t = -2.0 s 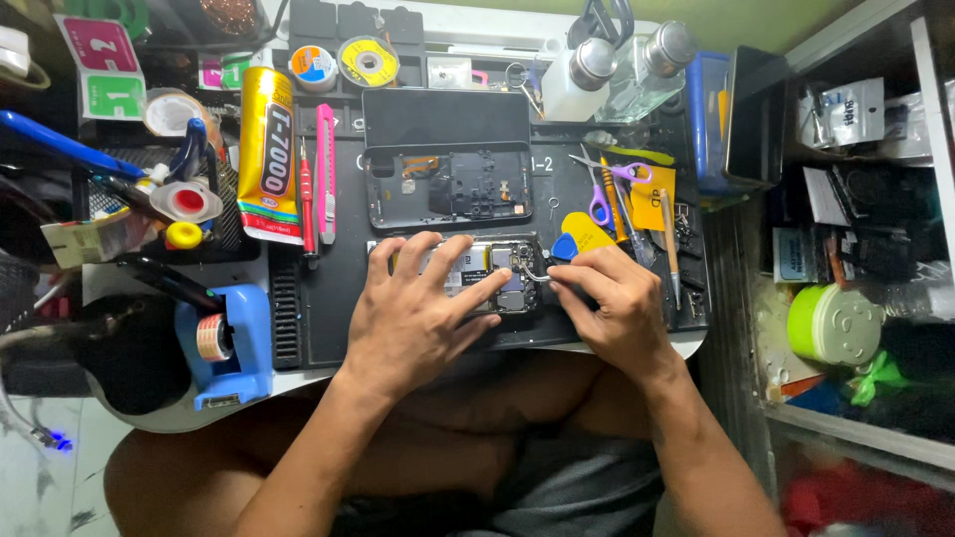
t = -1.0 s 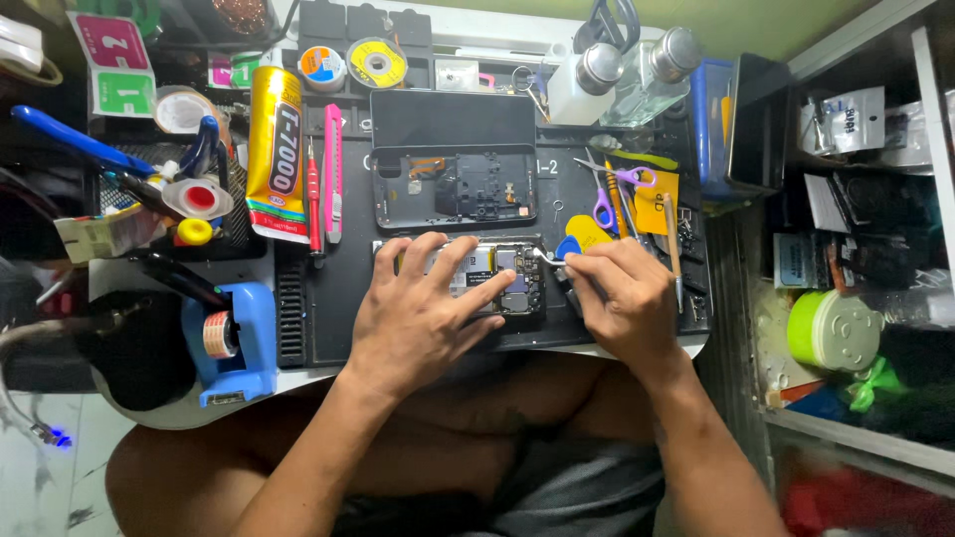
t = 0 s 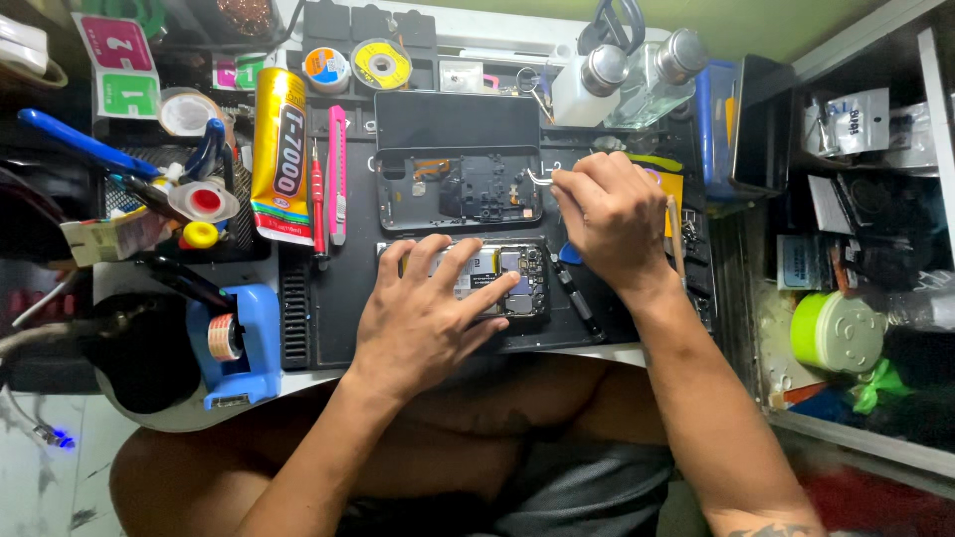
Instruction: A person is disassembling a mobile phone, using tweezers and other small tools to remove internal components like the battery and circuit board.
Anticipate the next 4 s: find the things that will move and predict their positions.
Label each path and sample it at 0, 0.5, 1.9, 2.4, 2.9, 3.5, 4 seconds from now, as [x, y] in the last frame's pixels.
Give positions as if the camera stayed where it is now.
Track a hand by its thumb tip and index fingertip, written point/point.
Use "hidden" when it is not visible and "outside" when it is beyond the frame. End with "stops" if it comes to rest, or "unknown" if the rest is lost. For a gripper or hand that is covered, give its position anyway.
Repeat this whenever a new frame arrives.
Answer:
curved metal tweezers: [545, 182] [615, 176] [598, 239] [599, 239] [598, 239] [598, 263] [542, 299]
left hand: [506, 322]/[511, 278] [505, 320]/[512, 276] [518, 304]/[489, 253] [521, 298]/[481, 261] [518, 303]/[480, 263] [499, 317]/[485, 271] [508, 321]/[489, 274]
right hand: [557, 181]/[556, 180] [604, 196]/[604, 183] [598, 244]/[603, 235] [601, 242]/[605, 233] [603, 239]/[606, 230] [600, 267]/[601, 257] [556, 302]/[547, 298]

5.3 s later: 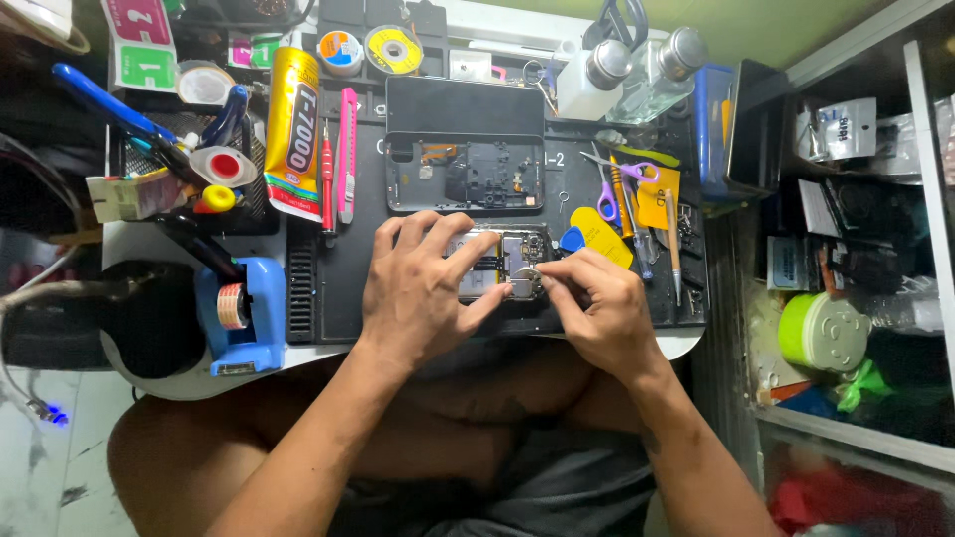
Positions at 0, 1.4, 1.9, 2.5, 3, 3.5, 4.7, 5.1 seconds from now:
curved metal tweezers: [536, 274] [534, 262] [547, 261] [559, 292] [541, 291] [548, 300] [538, 313] [523, 313]
left hand: [503, 289]/[496, 238] [506, 290]/[499, 242] [501, 290]/[500, 245] [492, 278]/[489, 262] [500, 294]/[517, 270] [497, 291]/[512, 284] stops
right hand: [545, 277]/[534, 272] [540, 265]/[532, 260] [553, 262]/[541, 253] [569, 296]/[559, 286] [550, 296]/[541, 285] [564, 305]/[555, 297] [534, 305]/[530, 289] [520, 295]/[518, 292]

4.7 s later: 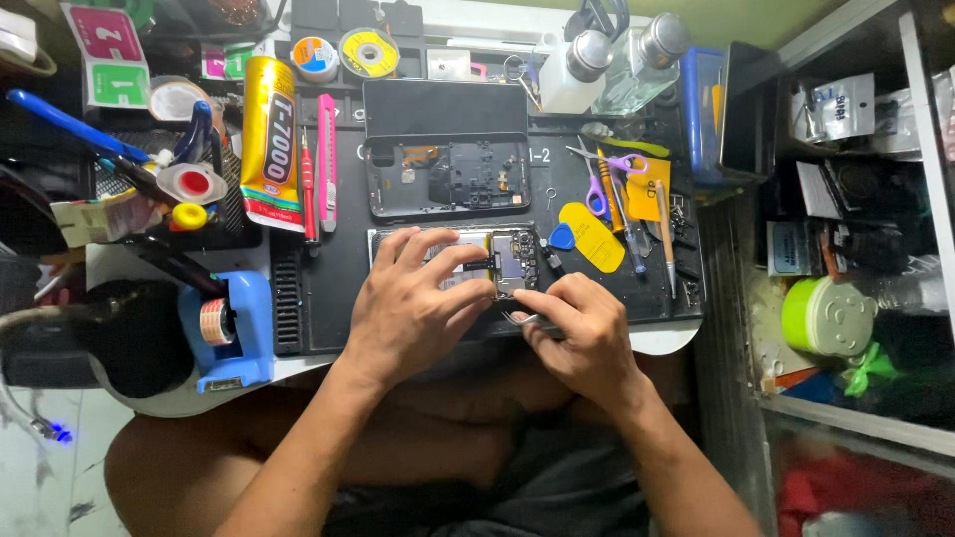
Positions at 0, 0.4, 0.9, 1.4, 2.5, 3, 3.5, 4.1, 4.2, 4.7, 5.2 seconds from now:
curved metal tweezers: [525, 319] [510, 320] [504, 339] [500, 351] [505, 349] [502, 336] [505, 327] [520, 346] [511, 354] [525, 329] [558, 307]
left hand: [483, 296]/[494, 289] [486, 299]/[494, 289] [481, 308]/[493, 290] [487, 306]/[502, 301] [485, 303]/[484, 303] [475, 304]/[486, 306] [480, 305]/[493, 300] [478, 316]/[475, 311] [477, 324]/[474, 316] [481, 308]/[479, 305] [485, 297]/[482, 301]
right hand: [521, 312]/[516, 296] [507, 301]/[505, 299] [511, 311]/[500, 307] [517, 322]/[500, 313] [494, 315]/[491, 309] [493, 304]/[491, 298] [489, 304]/[489, 299] [490, 305]/[471, 300] [491, 305]/[461, 310] [505, 290]/[490, 292] [525, 278]/[522, 269]

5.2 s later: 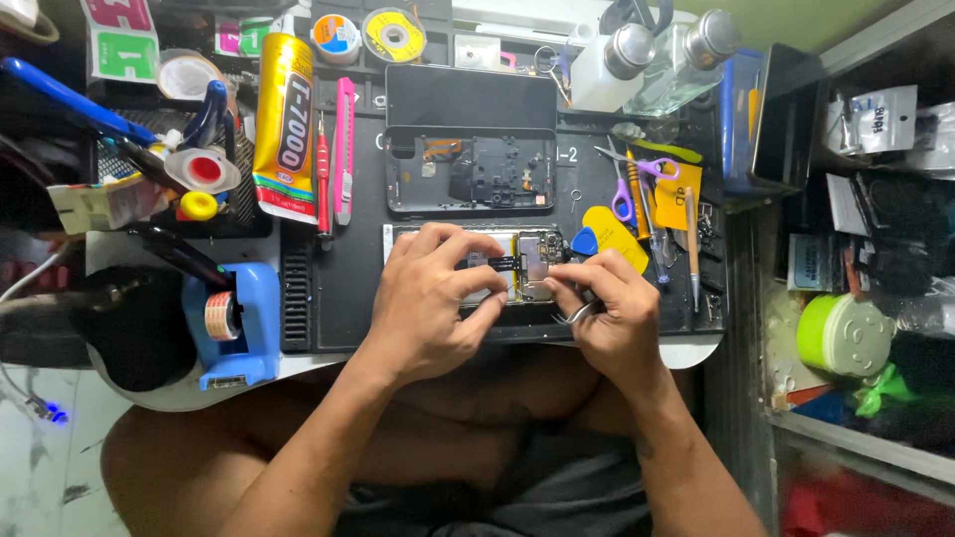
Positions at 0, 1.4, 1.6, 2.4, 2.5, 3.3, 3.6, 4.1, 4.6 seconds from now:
curved metal tweezers: [580, 312] [549, 295] [557, 286] [588, 281] [582, 291] [586, 290] [582, 290] [588, 287] [592, 287]
black ribbon flex cable with white labels: [501, 264] [501, 264] [501, 264] [501, 264] [501, 264] [501, 264] [501, 264] [470, 236] [400, 275]
left hand: [504, 297]/[500, 301] [500, 295]/[503, 297] [501, 293]/[503, 296] [522, 315]/[509, 267] [517, 317]/[519, 266] [486, 308]/[469, 233] [500, 292]/[492, 250] [461, 246]/[471, 242] [369, 280]/[378, 240]
right hand: [546, 279]/[544, 270] [556, 302]/[546, 288] [560, 292]/[544, 278] [601, 294]/[594, 281] [593, 300]/[583, 287] [601, 297]/[594, 286] [593, 298]/[588, 286] [597, 295]/[594, 281] [600, 293]/[599, 279]

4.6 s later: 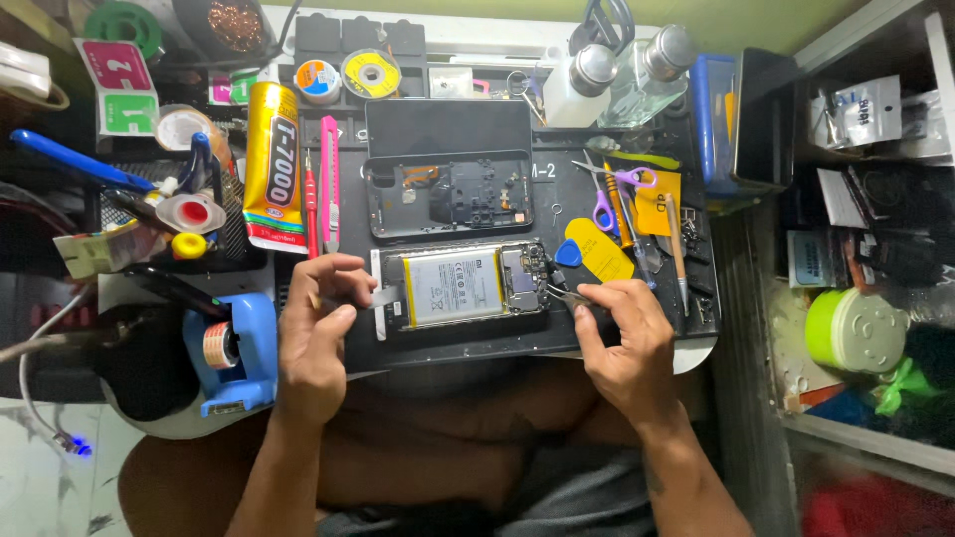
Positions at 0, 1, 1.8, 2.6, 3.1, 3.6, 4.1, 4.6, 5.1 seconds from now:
curved metal tweezers: [570, 297] [529, 273] [531, 271] [568, 252] [559, 259] stops
white phone battery with yellow edges: [454, 286] [461, 284] [456, 285] [324, 296] [304, 318] [325, 304] [324, 304] [362, 289] [376, 329]
black ribbon flex cable with white labels: [378, 297] [447, 319] [463, 285] [452, 285] stops
left hand: [350, 304]/[358, 265] [477, 317]/[444, 304] [483, 323]/[476, 244] [232, 303]/[305, 231] [312, 319]/[302, 278] [348, 338]/[279, 260] [350, 342]/[287, 251] [340, 301]/[331, 276] [362, 335]/[357, 347]
right hand: [578, 302]/[576, 289] [543, 283]/[531, 273] [540, 282]/[528, 267] [579, 271]/[578, 260] [568, 270]/[567, 259] stops

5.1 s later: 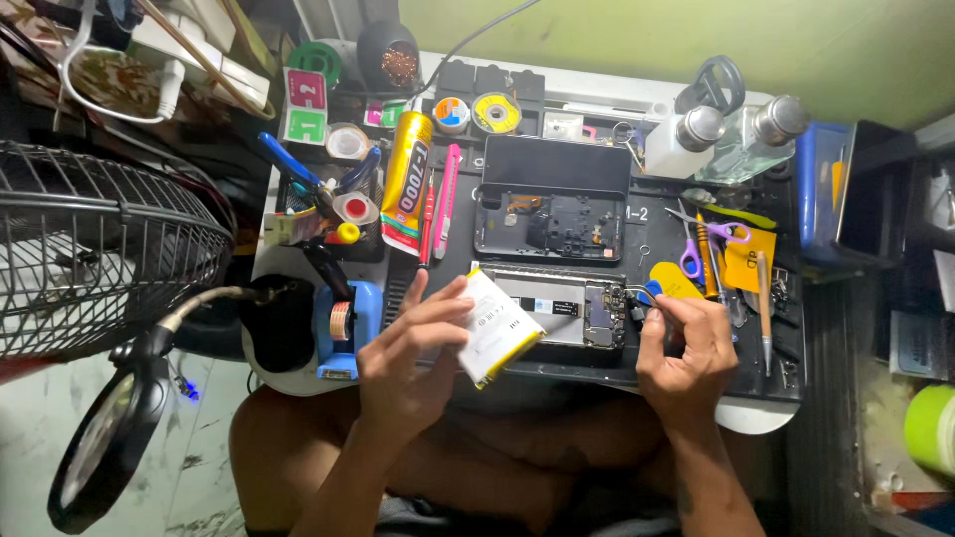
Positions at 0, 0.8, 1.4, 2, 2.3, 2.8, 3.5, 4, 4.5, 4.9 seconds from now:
white phone battery with yellow edges: [489, 325] [444, 301] [442, 298] [440, 299] [436, 305] stops
left hand: [472, 329]/[472, 337] [415, 327]/[438, 302] [433, 303]/[435, 286] [454, 338]/[438, 295] [428, 331]/[427, 295] [443, 343]/[421, 317] [468, 356]/[448, 307] [462, 341]/[442, 292] [573, 355]/[574, 276] [579, 341]/[576, 277]

